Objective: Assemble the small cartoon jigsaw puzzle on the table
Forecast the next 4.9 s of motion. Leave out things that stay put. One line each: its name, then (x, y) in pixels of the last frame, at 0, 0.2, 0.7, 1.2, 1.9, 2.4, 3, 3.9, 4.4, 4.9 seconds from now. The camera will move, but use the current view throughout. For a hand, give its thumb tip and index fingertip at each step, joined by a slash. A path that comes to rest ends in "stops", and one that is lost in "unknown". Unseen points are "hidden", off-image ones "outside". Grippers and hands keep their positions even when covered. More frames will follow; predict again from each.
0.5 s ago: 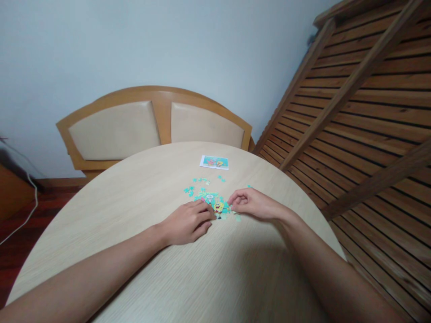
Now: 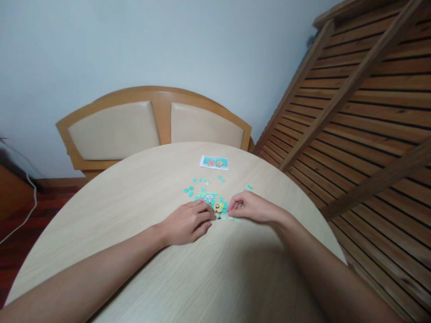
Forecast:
left hand: (210, 225)/(215, 223) (211, 225)/(215, 223) (210, 224)/(215, 223) (211, 225)/(216, 223) (210, 224)/(216, 223) (210, 224)/(215, 223) (210, 225)/(215, 223) (210, 225)/(219, 224) (211, 228)/(222, 227) (194, 201)/(200, 195)
right hand: (227, 215)/(229, 215) (226, 216)/(227, 216) (230, 215)/(231, 212) (228, 216)/(228, 215) (238, 221)/(234, 215) (237, 218)/(232, 213) (236, 216)/(232, 216) (256, 185)/(254, 185) (247, 191)/(246, 190) (247, 192)/(247, 191)

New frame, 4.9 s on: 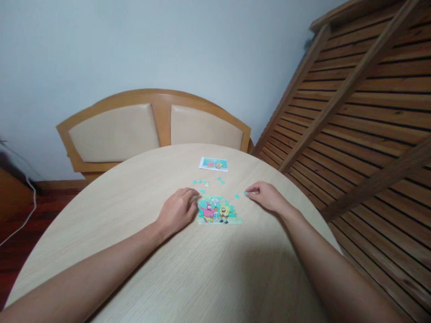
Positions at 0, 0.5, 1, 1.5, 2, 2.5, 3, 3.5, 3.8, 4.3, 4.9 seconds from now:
turquoise patterned puzzle piece: (203, 191) (203, 191) (203, 191) (198, 195) (201, 197) (208, 202) (230, 196) (228, 197) (227, 199) stops
left hand: (194, 203)/(199, 197) (190, 199)/(192, 189) (196, 200)/(202, 192) (195, 200)/(200, 196) (196, 201)/(201, 196) (210, 208)/(208, 199) (212, 232)/(221, 218) (211, 231)/(221, 218) (211, 231)/(221, 219) (211, 231)/(222, 219) (192, 198)/(195, 192)
right hand: (247, 194)/(247, 192) (244, 191)/(243, 191) (224, 210)/(219, 199) (224, 214)/(219, 206) (225, 206)/(219, 203) (214, 205)/(209, 200) (232, 195)/(229, 195) (228, 198)/(226, 198) (228, 199)/(227, 200) (228, 200)/(228, 202) (235, 193)/(229, 194)

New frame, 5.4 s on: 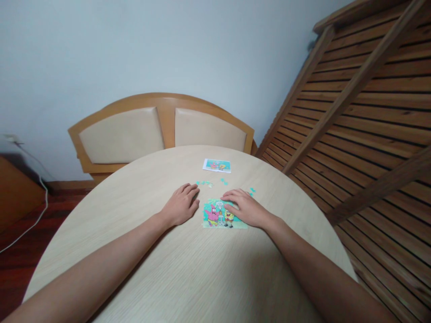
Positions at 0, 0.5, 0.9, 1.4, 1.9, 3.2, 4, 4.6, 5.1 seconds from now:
pale green puzzle piece: (210, 187) (210, 187) (208, 190) (203, 198) (207, 205) (206, 216) stops
left hand: (198, 201)/(199, 191) (206, 197)/(210, 186) (208, 199)/(211, 197) (202, 200)/(207, 197) (207, 206)/(210, 205) (207, 214)/(207, 214) (206, 220)/(205, 221) (193, 197)/(196, 189) (194, 198)/(199, 194)

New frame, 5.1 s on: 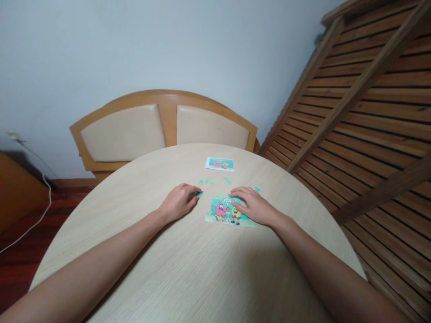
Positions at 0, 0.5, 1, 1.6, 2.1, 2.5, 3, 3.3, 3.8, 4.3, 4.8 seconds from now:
turquoise puzzle piece: (200, 193) (203, 194) (203, 197) (209, 207) (210, 210) stops
left hand: (197, 197)/(202, 193) (201, 198)/(205, 193) (201, 197)/(207, 196) (208, 207)/(211, 207) (209, 210)/(212, 212) (209, 211)/(212, 212) (209, 211)/(212, 212) (210, 212)/(211, 214) (194, 194)/(198, 190) (198, 198)/(201, 198) (202, 198)/(204, 199)

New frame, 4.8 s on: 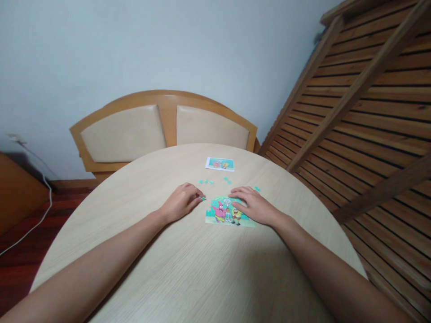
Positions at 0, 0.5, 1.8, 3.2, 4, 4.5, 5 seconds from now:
turquoise puzzle piece: (203, 198) (207, 201) (209, 205) (210, 207) (210, 207) stops
left hand: (202, 199)/(204, 199) (205, 200)/(209, 200) (209, 204)/(210, 203) (211, 207)/(211, 207) (209, 210)/(210, 209) (208, 208)/(210, 207) (190, 192)/(191, 186)
right hand: (232, 204)/(228, 198) (223, 212)/(217, 205) (222, 209)/(222, 210) (224, 210)/(220, 209) stops

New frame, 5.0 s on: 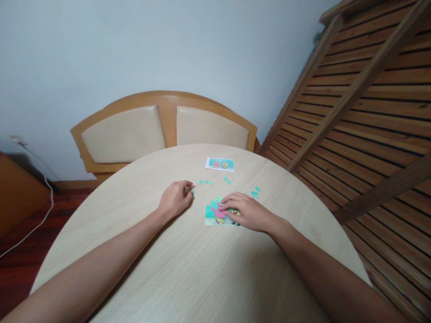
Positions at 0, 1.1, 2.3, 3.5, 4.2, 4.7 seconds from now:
turquoise puzzle piece: (192, 191) (205, 199) (208, 202) (208, 205) stops
left hand: (190, 192)/(191, 186) (207, 199)/(206, 196) (209, 200)/(209, 198) (206, 211)/(210, 212) (208, 210)/(211, 210) (206, 201)/(208, 189)

